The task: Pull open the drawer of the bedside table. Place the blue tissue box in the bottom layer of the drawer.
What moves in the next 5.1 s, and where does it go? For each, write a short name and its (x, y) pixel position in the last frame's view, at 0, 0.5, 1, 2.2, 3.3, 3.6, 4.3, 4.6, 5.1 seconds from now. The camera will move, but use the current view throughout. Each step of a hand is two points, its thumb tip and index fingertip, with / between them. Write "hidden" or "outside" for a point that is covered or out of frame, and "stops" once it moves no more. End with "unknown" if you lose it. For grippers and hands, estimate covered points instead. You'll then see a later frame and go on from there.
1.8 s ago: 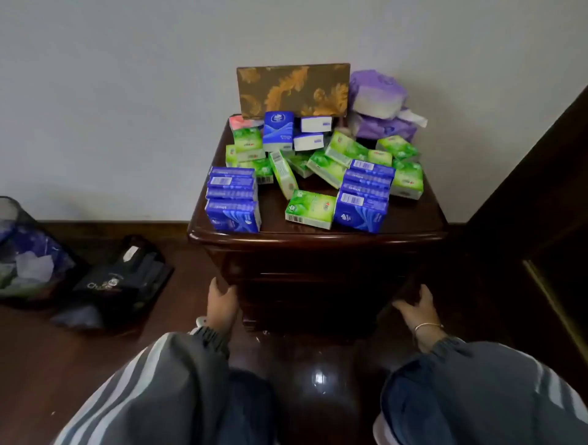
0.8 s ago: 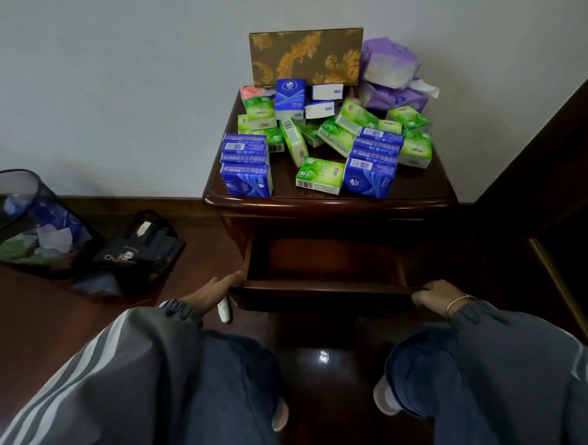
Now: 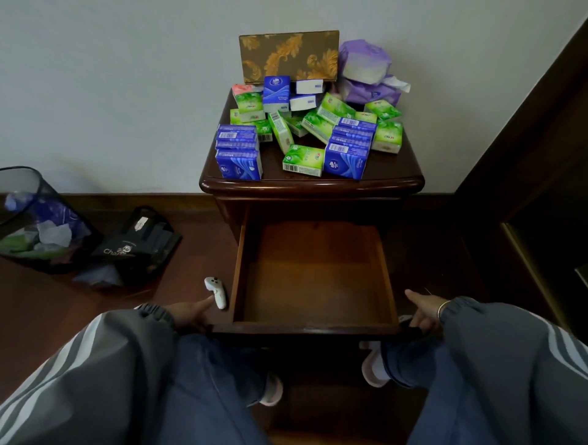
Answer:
pair of blue tissue packs: (239, 162) (239, 162) (239, 162) (261, 271) (268, 306) (268, 306) (251, 309) stops
pair of blue tissue packs: (345, 159) (345, 159) (345, 159) (341, 236) (309, 301) (295, 307) (274, 313) stops
left hand: (212, 296)/(212, 324) (202, 221)/(190, 220) (258, 175)/(245, 130) (265, 259)/(274, 266) (238, 280)/(233, 276) (237, 279)/(242, 275) (238, 273)/(243, 274) (237, 272)/(243, 274) (209, 237)/(204, 227)
right hand: (407, 289)/(410, 329) (402, 217)/(406, 220) (327, 175)/(342, 134) (344, 241)/(348, 222) (306, 305)/(312, 294) (293, 311)/(295, 311) (254, 286)/(260, 295) (259, 274)/(267, 293) (336, 207)/(329, 192)

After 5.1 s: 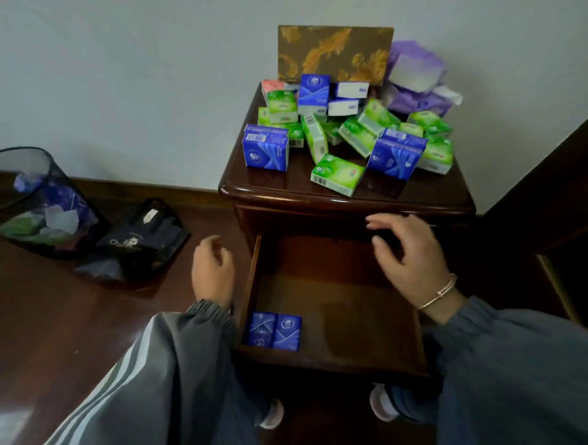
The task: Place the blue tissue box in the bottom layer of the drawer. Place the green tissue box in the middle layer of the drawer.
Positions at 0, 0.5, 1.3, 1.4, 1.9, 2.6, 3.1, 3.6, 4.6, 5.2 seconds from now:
pair of blue tissue packs: (266, 148) (266, 148) (234, 200) (248, 252) (241, 287) (253, 286) (293, 315) (362, 326) (338, 338) (338, 338)
pair of blue tissue packs: (397, 153) (391, 153) (422, 199) (386, 261) (331, 329) (311, 336) stops
left hand: (222, 249)/(218, 237) (281, 167)/(272, 113) (246, 189)/(228, 194) (256, 239)/(251, 243) (248, 274)/(245, 280) (261, 272)/(262, 276) (296, 293)/(300, 302) (245, 287)/(245, 292) (259, 296)/(251, 301) (261, 188)/(267, 190)
right hand: (375, 236)/(368, 217) (393, 156)/(412, 118) (423, 202)/(438, 186) (392, 263)/(395, 252) (331, 327)/(336, 323) (315, 338)/(319, 341) (302, 291)/(300, 293) (362, 315)/(364, 308) (340, 319)/(348, 303) (433, 195)/(448, 177)

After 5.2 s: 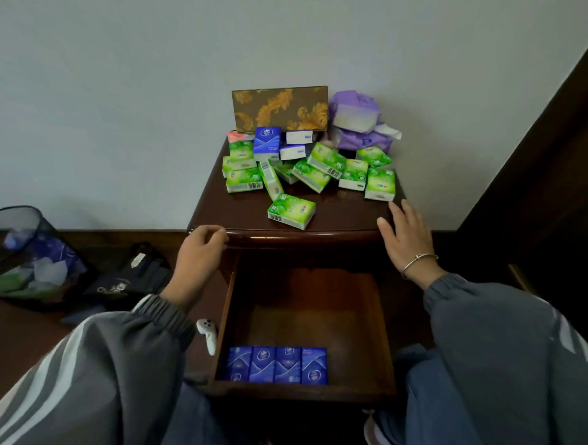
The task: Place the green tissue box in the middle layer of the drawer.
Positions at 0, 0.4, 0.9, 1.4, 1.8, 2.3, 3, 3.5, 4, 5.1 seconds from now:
pair of blue tissue packs: (296, 144) (296, 144) (296, 144) (296, 144) (296, 144) (296, 144) (289, 147) (294, 139) (347, 173) (343, 367)
green tissue pack: (271, 179) (271, 175) (256, 175) (305, 211) (300, 210) (251, 196) (225, 191) (226, 191) (228, 192) (241, 317)
green tissue pack: (291, 211) (291, 211) (291, 211) (291, 211) (290, 222) (262, 210) (243, 198) (244, 198) (245, 202) (257, 324)
left hand: (222, 229)/(228, 230) (279, 169)/(257, 178) (252, 171)/(253, 177) (304, 202)/(298, 206) (298, 210)/(294, 207) (249, 197)/(246, 200) (221, 195)/(225, 199) (222, 195)/(226, 198) (227, 194)/(229, 199) (241, 318)/(244, 318)
right hand: (381, 220)/(394, 203) (378, 220)/(391, 202) (378, 220)/(391, 201) (379, 220)/(392, 201) (378, 220)/(391, 201) (379, 222)/(390, 203) (290, 165)/(292, 128) (297, 145)/(298, 119) (356, 170)/(359, 171) (337, 357)/(335, 345)

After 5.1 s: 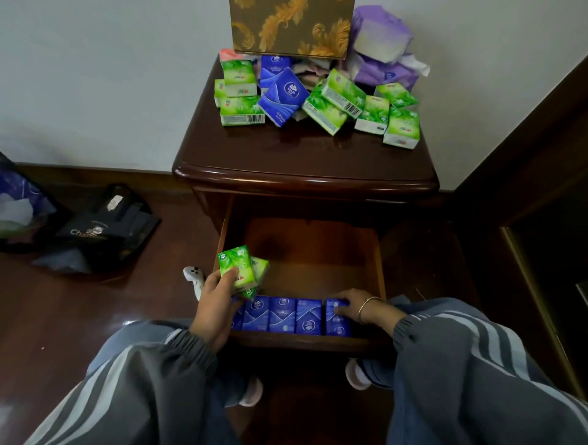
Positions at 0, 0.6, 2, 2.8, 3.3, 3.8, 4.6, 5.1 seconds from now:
pair of blue tissue packs: (281, 94) (281, 94) (281, 94) (281, 94) (284, 90) (279, 72) (300, 75) (264, 98)
green tissue pack: (236, 267) (253, 271) (240, 276) stops
green tissue pack: (254, 274) (271, 279) hidden hidden hidden hidden hidden hidden
left hand: (236, 268)/(239, 267) (251, 272)/(255, 272) (212, 272)/(222, 275) (186, 211)/(190, 199) (280, 100)/(255, 74) (291, 61)/(271, 69) (315, 68)/(293, 73) (272, 86)/(268, 89)
right hand: (333, 308)/(330, 297) (308, 268)/(305, 269) (240, 274)/(245, 263) (388, 152)/(403, 129) (358, 140)/(385, 110) (361, 142)/(385, 114) (364, 143)/(385, 114) (372, 140)/(388, 117)

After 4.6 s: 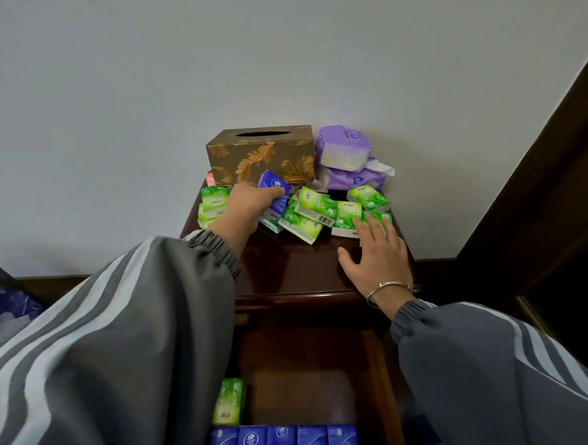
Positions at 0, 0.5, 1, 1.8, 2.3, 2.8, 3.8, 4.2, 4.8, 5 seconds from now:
pair of blue tissue packs: (273, 195) (237, 227) (240, 257) (236, 257) (238, 258) (212, 305) (177, 396) (183, 393) (222, 404) (262, 427)
green tissue pack: (379, 218) (376, 228) (378, 234) (325, 181) (310, 204) (346, 279) (267, 390) (257, 398) (249, 407) (249, 407)
green tissue pack: (316, 206) (316, 206) (316, 206) (316, 206) (301, 223) (314, 295) (257, 402) hidden hidden hidden
left hand: (285, 189)/(267, 192) (242, 218)/(240, 218) (242, 247)/(232, 242) (238, 247)/(232, 246) (240, 249)/(231, 244) (210, 298)/(223, 289) (177, 379)/(191, 378) (186, 376)/(198, 376) (222, 385)/(237, 382) (252, 400)/(274, 397)
right hand: (342, 249)/(357, 218) (349, 246)/(361, 222) (364, 242)/(389, 219) (301, 201)/(309, 188) (304, 223)/(323, 181) (326, 310)/(315, 278) (255, 400)/(278, 371) (257, 392)/(270, 378) (242, 363)/(244, 383) (261, 405)/(263, 400)

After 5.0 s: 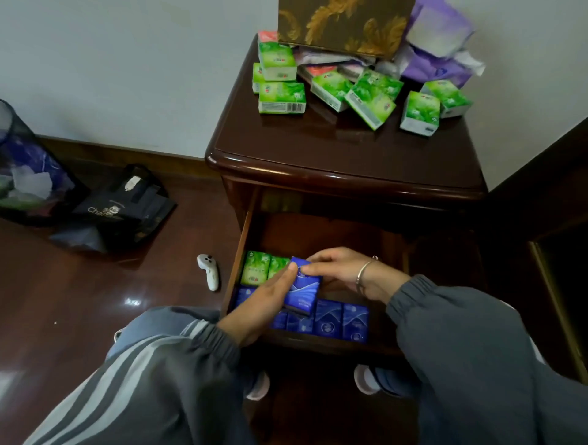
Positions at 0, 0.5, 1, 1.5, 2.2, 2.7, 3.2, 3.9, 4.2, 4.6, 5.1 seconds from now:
pair of blue tissue packs: (301, 286) (391, 301) (375, 305) (381, 324) stops
green tissue pack: (277, 61) (277, 61) (277, 61) (277, 61) (277, 61) (277, 61) (278, 60) (275, 79) (265, 59) (264, 100) (274, 116)
green tissue pack: (282, 97) (282, 97) (282, 97) (282, 97) (282, 97) (282, 97) (291, 96) (282, 122) (272, 121) (272, 121) (278, 132)
left hand: (295, 264)/(309, 269) (247, 281)/(233, 277) (251, 282)/(237, 280) (252, 280)/(235, 276) (241, 284)/(236, 280) (207, 186)/(208, 168) (306, 87)/(280, 51) (293, 95)/(275, 80) (272, 80)/(257, 27) (257, 112)/(269, 64) (279, 142)/(278, 100)
right hand: (299, 271)/(299, 269) (386, 291)/(389, 285) (365, 293)/(366, 286) (381, 314)/(369, 298) (364, 300)/(357, 279) (444, 156)/(474, 149) (454, 162)/(479, 149) stops

